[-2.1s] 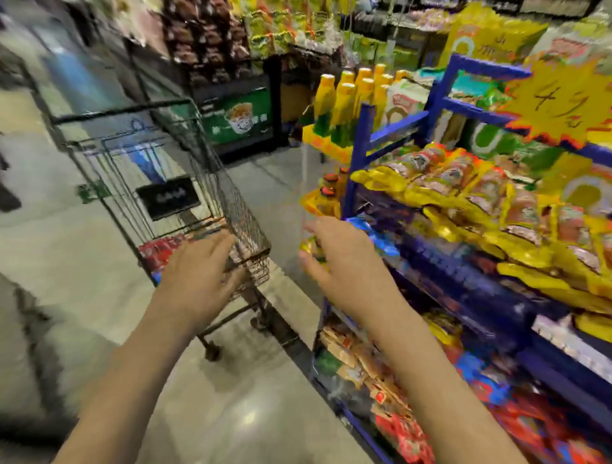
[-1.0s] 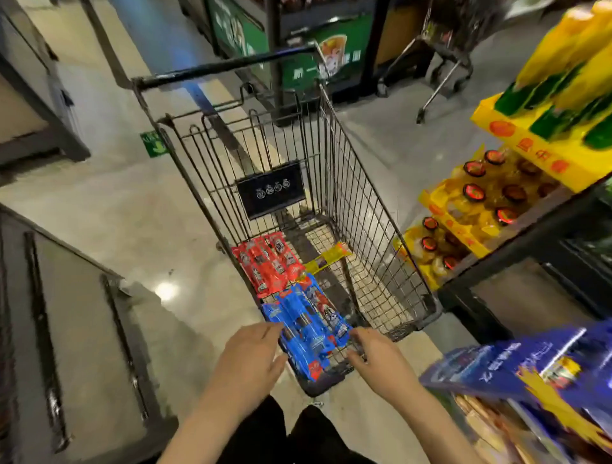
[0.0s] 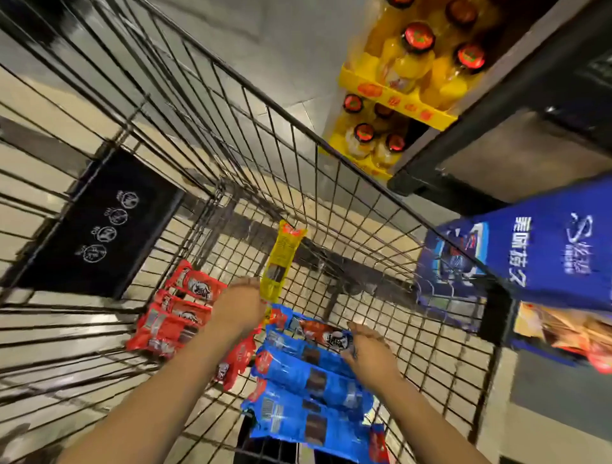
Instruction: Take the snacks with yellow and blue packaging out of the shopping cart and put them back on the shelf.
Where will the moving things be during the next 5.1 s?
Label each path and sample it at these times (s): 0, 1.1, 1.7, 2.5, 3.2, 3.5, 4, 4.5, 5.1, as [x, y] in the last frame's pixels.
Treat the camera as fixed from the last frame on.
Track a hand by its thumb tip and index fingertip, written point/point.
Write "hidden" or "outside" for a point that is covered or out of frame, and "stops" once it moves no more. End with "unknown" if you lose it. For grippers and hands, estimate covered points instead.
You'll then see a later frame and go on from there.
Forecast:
yellow snack packet: [280, 263] [307, 292] outside hidden hidden hidden hidden hidden hidden
blue snack packet: [316, 333] [376, 311] outside hidden hidden hidden hidden hidden hidden
left hand: [260, 297]/[255, 286] [312, 321]/[309, 308] outside unknown
right hand: [340, 349]/[347, 331] [369, 357]/[374, 339] outside unknown

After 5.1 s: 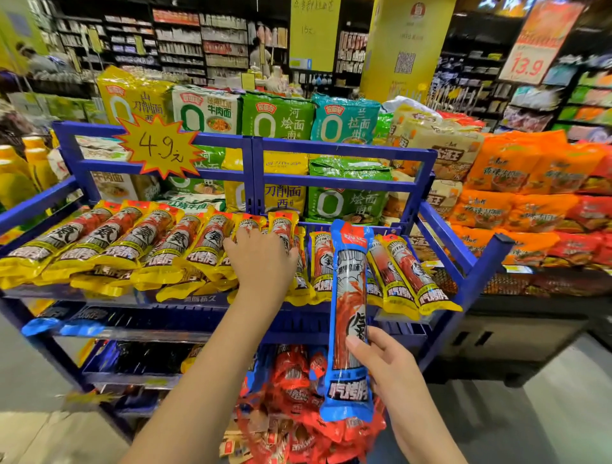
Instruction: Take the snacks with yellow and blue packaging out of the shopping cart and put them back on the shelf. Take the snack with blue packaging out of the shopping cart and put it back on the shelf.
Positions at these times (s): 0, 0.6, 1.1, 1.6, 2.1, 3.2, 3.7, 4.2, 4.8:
blue snack packet: [350, 320] [214, 441] [112, 381] [114, 327] [124, 316] stops
left hand: [294, 242]/[270, 251] outside [100, 428]/[104, 433] [69, 348]/[77, 358] [50, 364]/[49, 322] outside outside outside outside
right hand: [344, 337]/[338, 332] outside [114, 386]/[103, 398] [122, 342]/[135, 336] [133, 320]/[149, 314] outside outside outside outside

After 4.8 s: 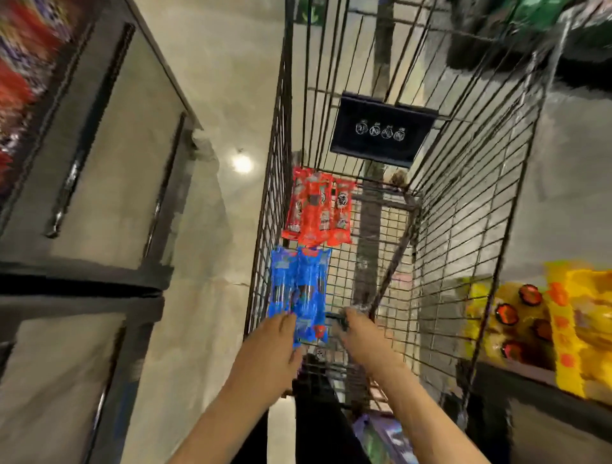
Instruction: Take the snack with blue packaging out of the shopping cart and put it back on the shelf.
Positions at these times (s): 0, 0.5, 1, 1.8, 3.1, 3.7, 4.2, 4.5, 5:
blue snack packet: [281, 289] [281, 289] [282, 293] [317, 287] hidden hidden hidden hidden hidden
blue snack packet: [307, 292] [307, 292] [305, 293] [376, 296] hidden hidden hidden hidden hidden
left hand: [306, 336]/[298, 303] [288, 322]/[269, 292] [285, 315]/[267, 292] [332, 322]/[325, 300] unknown
right hand: [332, 326]/[342, 317] [305, 307]/[321, 297] [300, 307]/[312, 301] [368, 309]/[369, 298] unknown

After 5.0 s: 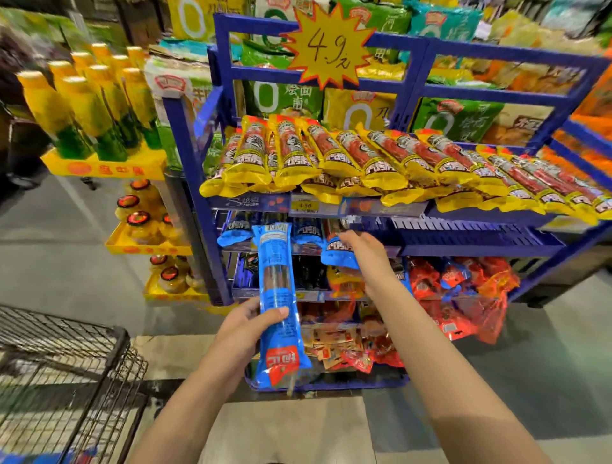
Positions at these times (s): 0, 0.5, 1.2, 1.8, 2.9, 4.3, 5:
blue snack packet: [278, 301] [271, 302] [293, 333] [326, 318] [369, 241] [367, 235] hidden
left hand: [288, 311]/[290, 304] [282, 310]/[283, 299] [296, 338]/[302, 325] [313, 284]/[304, 269] [299, 261]/[291, 229] [265, 283]/[253, 258] outside
right hand: [339, 233]/[341, 238] [329, 231]/[344, 227] [327, 314]/[313, 279] [338, 352]/[332, 334] [361, 227]/[374, 233] [364, 257]/[366, 247] outside

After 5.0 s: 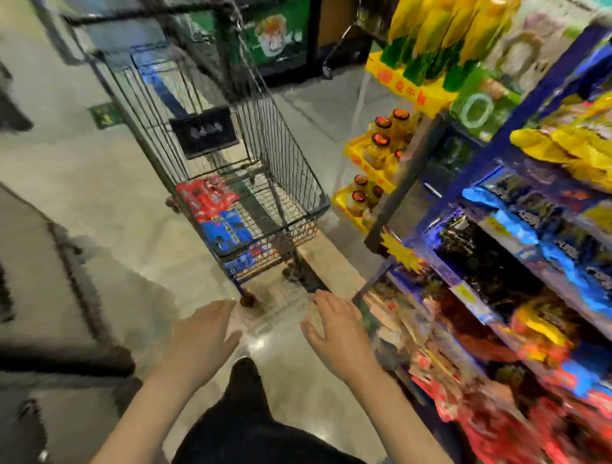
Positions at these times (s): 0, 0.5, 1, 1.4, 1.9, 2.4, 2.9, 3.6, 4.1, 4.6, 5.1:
blue snack packet: hidden [230, 245] [230, 245] [230, 245] [230, 245] [234, 233] [222, 196] [266, 196] [471, 396] [597, 458] outside
blue snack packet: hidden [242, 235] [242, 235] [242, 235] [243, 236] [252, 224] [253, 185] [322, 229] outside outside outside
left hand: [244, 326]/[239, 296] [202, 238]/[201, 220] [212, 197]/[206, 190] [231, 218]/[221, 216] [230, 244]/[212, 247] [242, 222]/[229, 222] [231, 194]/[214, 188] [274, 209]/[264, 188] [488, 423]/[485, 401] outside outside
right hand: [303, 319]/[307, 293] [249, 253]/[253, 239] [251, 205]/[253, 201] [246, 226]/[254, 224] [244, 237]/[247, 234] [251, 228]/[255, 221] [247, 194]/[255, 186] [297, 232]/[315, 234] outside outside outside

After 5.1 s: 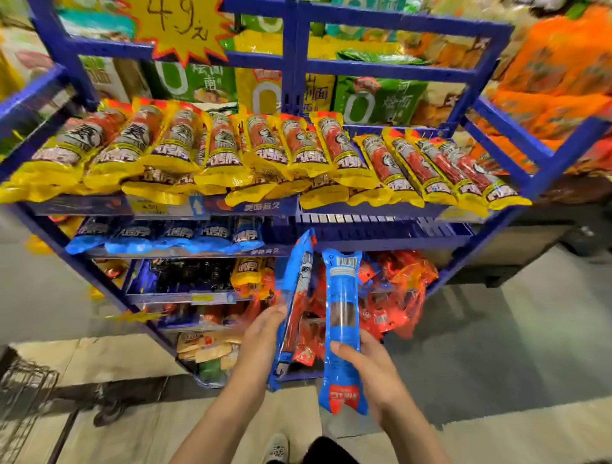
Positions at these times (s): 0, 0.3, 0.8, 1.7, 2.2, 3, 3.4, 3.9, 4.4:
blue snack packet: [294, 306] [294, 295] [290, 274] [287, 239] [283, 233] [286, 234] [286, 234] [286, 234] hidden
blue snack packet: [342, 328] [346, 302] [359, 294] [349, 288] [350, 287] [371, 283] [364, 278] [336, 260] [282, 238]
left hand: [287, 302]/[297, 307] [308, 300]/[305, 308] [297, 273]/[303, 284] [280, 240]/[283, 248] [286, 241]/[279, 248] [321, 296]/[316, 301] [330, 305]/[317, 309] [323, 297]/[316, 290] [274, 262]/[269, 257]
right hand: [331, 350]/[331, 336] [329, 324]/[332, 309] [342, 314]/[339, 301] [348, 299]/[335, 291] [346, 303]/[338, 291] [405, 301]/[389, 263] [343, 292]/[351, 288] [329, 267]/[330, 258] [285, 257]/[285, 239]

